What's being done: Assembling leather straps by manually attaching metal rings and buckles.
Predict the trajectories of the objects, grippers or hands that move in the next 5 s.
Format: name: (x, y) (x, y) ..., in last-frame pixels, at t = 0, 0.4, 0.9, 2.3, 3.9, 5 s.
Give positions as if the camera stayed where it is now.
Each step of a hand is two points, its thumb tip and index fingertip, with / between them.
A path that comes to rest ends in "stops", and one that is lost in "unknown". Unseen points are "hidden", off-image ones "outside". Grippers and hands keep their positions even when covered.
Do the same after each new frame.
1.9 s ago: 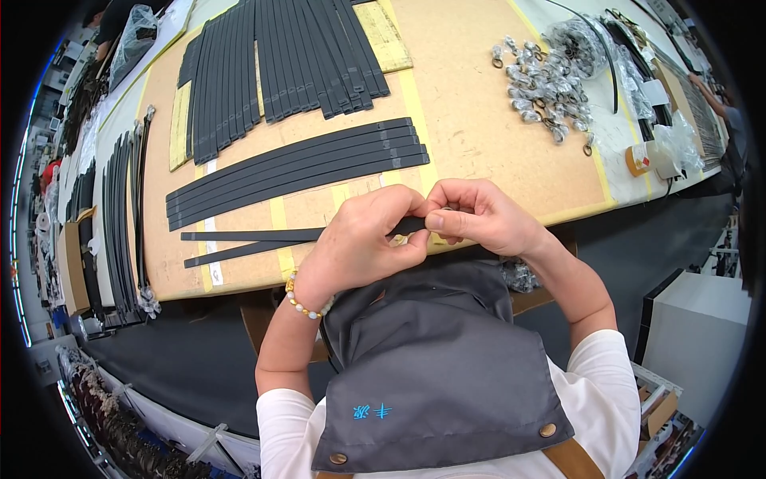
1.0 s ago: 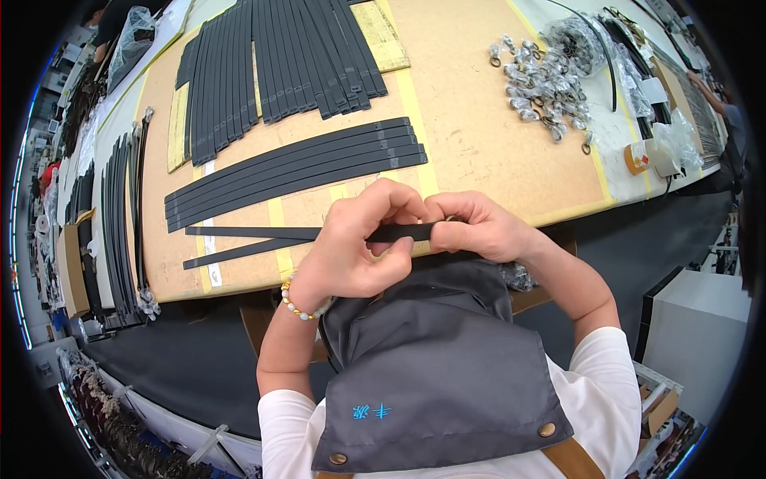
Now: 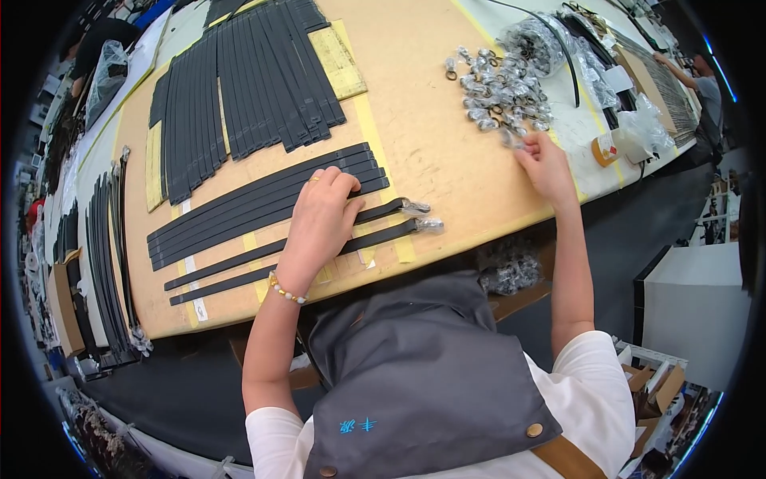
black leather strap: (266, 220) (266, 222) (273, 234) (265, 237) (268, 248) (271, 266)
plastic-wrapped metal ring clasp: (515, 141) (422, 179) (411, 178) (389, 165) (395, 247) (413, 248)
left hand: (359, 200)/(353, 189) (357, 196)/(349, 188) (370, 198)/(366, 175) (367, 200)/(359, 185) (374, 247)/(370, 229) (376, 246)/(365, 230)
right hand: (517, 151)/(524, 142) (417, 171)/(418, 166) (413, 178)/(404, 164) (399, 186)/(401, 165) (406, 226)/(387, 211) (383, 234)/(390, 235)

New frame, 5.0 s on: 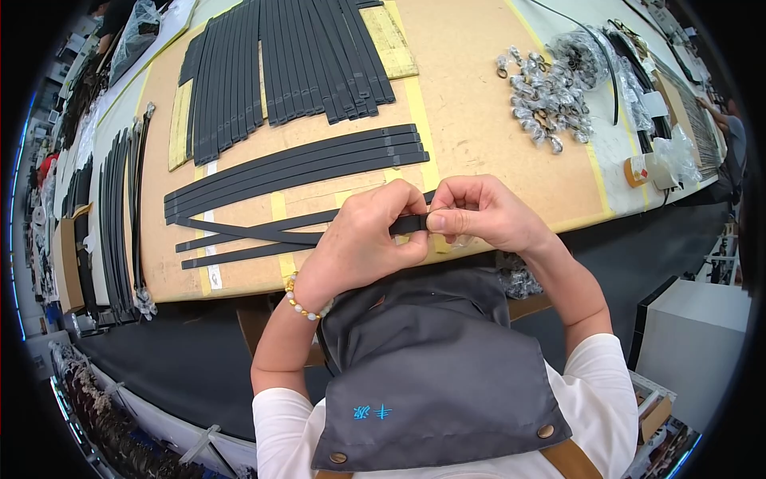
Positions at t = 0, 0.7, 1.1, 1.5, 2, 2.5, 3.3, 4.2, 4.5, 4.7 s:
black leather strap: (305, 238) (306, 238) (306, 239) (304, 226) (311, 219) (298, 206) stops
black leather strap: (296, 181) (296, 181) (296, 181) (296, 181) (296, 181) (295, 185) (289, 193) (308, 207) (310, 210) (313, 216)
plastic-wrapped metal ring clasp: (456, 238) (457, 238) (444, 237) (456, 240) (448, 215) (446, 188) (446, 188) hidden hidden hidden
plastic-wrapped metal ring clasp: hidden hidden hidden hidden hidden hidden (476, 172) (441, 178) (441, 209) (447, 220)
left hand: (421, 231)/(413, 213) (422, 229)/(416, 212) (424, 233)/(426, 205) (394, 234)/(412, 196) (411, 233)/(409, 212) (397, 178)/(393, 167) (381, 168)/(369, 159) (419, 189)/(414, 170) (424, 208)/(424, 188) (427, 222)/(433, 199)
right hand: (433, 220)/(437, 222) (431, 221)/(439, 221) (423, 223)/(428, 226) (431, 215)/(428, 227) (423, 226)/(433, 230) (512, 139)/(518, 129) (480, 173)/(483, 160) (450, 194)/(464, 179) (461, 189)/(451, 175) (462, 202)/(446, 188)

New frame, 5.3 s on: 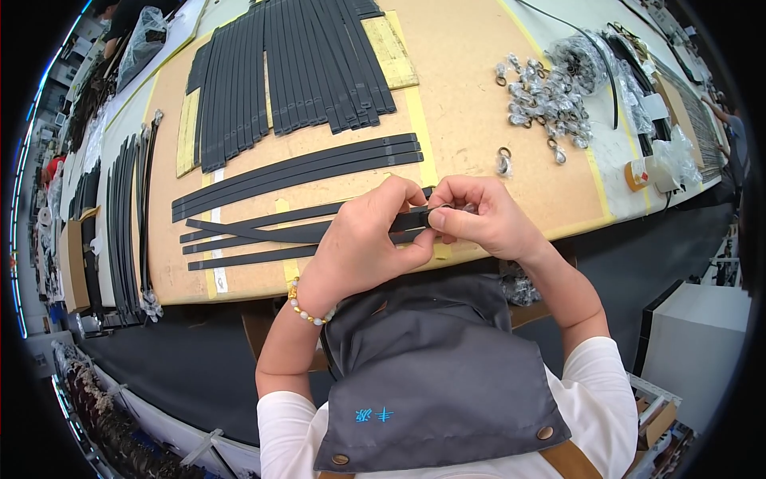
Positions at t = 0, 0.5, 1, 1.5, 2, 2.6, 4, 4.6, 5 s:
black leather strap: (309, 237) (310, 239) (309, 240) (308, 238) (305, 236) (306, 237) (307, 212) stops
plastic-wrapped metal ring clasp: (448, 216) (455, 233) (456, 234) (446, 212) (454, 241) (446, 220) (449, 186) (447, 186) (442, 173)
plastic-wrapped metal ring clasp: (504, 162) (504, 162) (504, 162) (504, 162) (504, 162) (504, 162) (500, 161) (469, 161) (467, 163)
left hand: (425, 229)/(417, 204) (419, 230)/(413, 210) (419, 228)/(413, 209) (419, 228)/(413, 210) (414, 233)/(414, 218) (409, 237)/(417, 211) (393, 187)/(391, 180) (414, 199)/(411, 186) (413, 189)/(407, 181)
right hand: (432, 217)/(433, 220) (431, 215)/(435, 220) (428, 215)/(436, 219) (423, 217)/(429, 221) (426, 215)/(428, 226) (416, 223)/(413, 230) (499, 169)/(511, 162) (474, 166)/(469, 159) (477, 160)/(469, 159)

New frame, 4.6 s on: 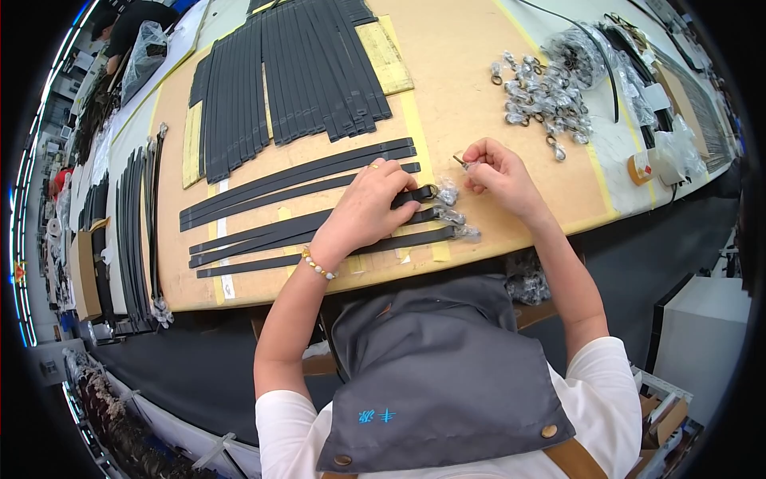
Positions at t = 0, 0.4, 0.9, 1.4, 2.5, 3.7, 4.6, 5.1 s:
black leather strap: (309, 220) (312, 218) (323, 225) (294, 234) stops
black leather strap: (299, 192) (299, 192) (299, 192) (301, 194) (301, 217) (317, 225) (310, 241) (310, 241)
plastic-wrapped metal ring clasp: (466, 163) (464, 165) (467, 164) (457, 163) (442, 165) (435, 213) (448, 241) (450, 241)
left hand: (412, 203)/(408, 190) (410, 194)/(405, 186) (410, 190)/(409, 188) (386, 177)/(384, 167) (397, 185)/(398, 167) (418, 219)/(413, 206) (417, 237)/(411, 215) (418, 235)/(414, 215)
right hand: (471, 168)/(466, 161) (474, 162)/(466, 161) (475, 161)/(469, 159) (463, 165)/(462, 159) (451, 179)/(462, 170) (457, 203)/(439, 191) (431, 224)/(432, 230) (430, 225)/(433, 231)

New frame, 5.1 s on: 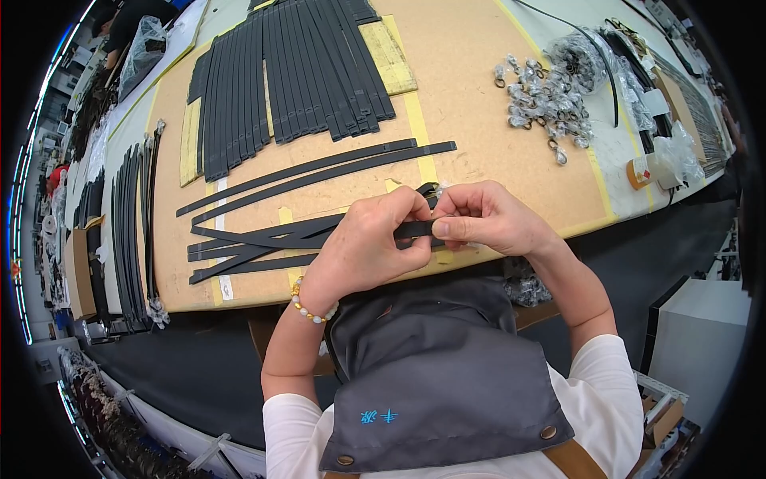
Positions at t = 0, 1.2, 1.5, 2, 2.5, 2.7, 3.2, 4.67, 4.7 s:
black leather strap: (314, 242) (311, 239) (307, 236) (300, 235) (315, 224) (317, 218) (299, 222) stops
black leather strap: (318, 177) (318, 177) (318, 177) (318, 177) (318, 177) (318, 177) (315, 188) (310, 212) (311, 212)
plastic-wrapped metal ring clasp: (455, 243) hidden hidden (439, 241) (454, 204) (455, 203) (454, 202) hidden hidden
plastic-wrapped metal ring clasp: (558, 152) (558, 152) (558, 152) (558, 152) (558, 152) (559, 144) (497, 168) (457, 207) (457, 208)
left hand: (424, 238)/(421, 217) (424, 244)/(422, 228) (424, 249)/(414, 231) (406, 249)/(393, 227) (405, 221)/(400, 208) (405, 215)/(398, 202) (406, 171)/(396, 163) (412, 212)/(409, 193) (413, 214)/(409, 194)
right hand: (436, 227)/(438, 234) (426, 234)/(433, 248) (423, 235)/(441, 251) (431, 229)/(436, 243) (474, 178)/(479, 174) (554, 146)/(559, 141) (501, 169)/(500, 156) (460, 189)/(446, 176) (460, 191)/(446, 180)

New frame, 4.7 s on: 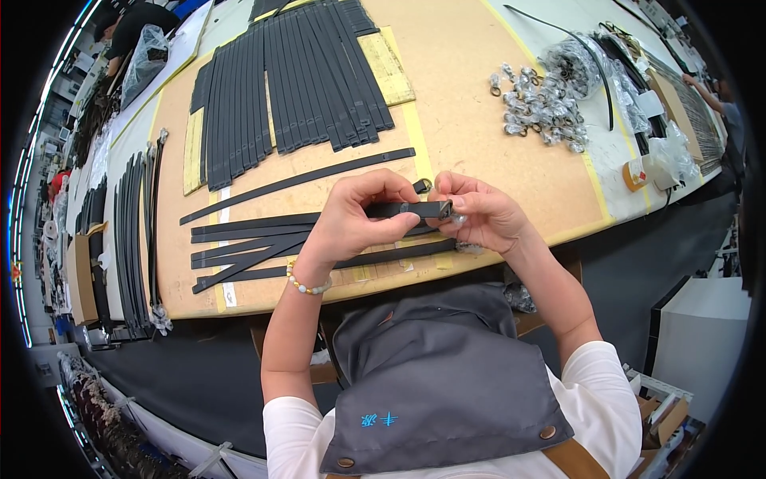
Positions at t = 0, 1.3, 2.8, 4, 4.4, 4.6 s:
black leather strap: (314, 218) (314, 222) (314, 225) (309, 234) stops
plastic-wrapped metal ring clasp: (454, 214) (430, 216) (438, 214) hidden (446, 211) (443, 213)
left hand: (411, 221)/(407, 201) (418, 224)/(411, 206) (422, 234)/(415, 214) (414, 233)/(408, 216) stops
right hand: (456, 197)/(442, 187) (444, 204)/(437, 193) (425, 224)/(427, 224) (423, 221)/(434, 227) stops

